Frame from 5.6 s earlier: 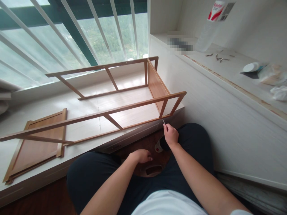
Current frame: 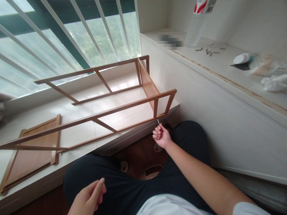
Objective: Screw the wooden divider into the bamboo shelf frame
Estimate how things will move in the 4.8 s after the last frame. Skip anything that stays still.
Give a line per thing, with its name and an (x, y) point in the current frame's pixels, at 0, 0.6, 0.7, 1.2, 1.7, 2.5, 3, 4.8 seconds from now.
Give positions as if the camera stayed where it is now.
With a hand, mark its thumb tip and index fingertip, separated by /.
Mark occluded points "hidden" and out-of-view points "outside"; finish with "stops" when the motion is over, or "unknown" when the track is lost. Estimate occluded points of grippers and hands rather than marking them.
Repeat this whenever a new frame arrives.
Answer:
left hand: (109, 176)/(107, 190) (134, 156)/(132, 157) (134, 156)/(132, 156) (138, 157)/(136, 157) (153, 153)/(154, 156) (181, 144)/(177, 139) (181, 143)/(178, 138) unknown
right hand: (160, 124)/(161, 130) (159, 125)/(159, 132) (159, 125)/(159, 132) (158, 125)/(158, 132) (157, 125)/(158, 132) (158, 125)/(159, 131) (167, 130)/(166, 131) (159, 123)/(160, 129)

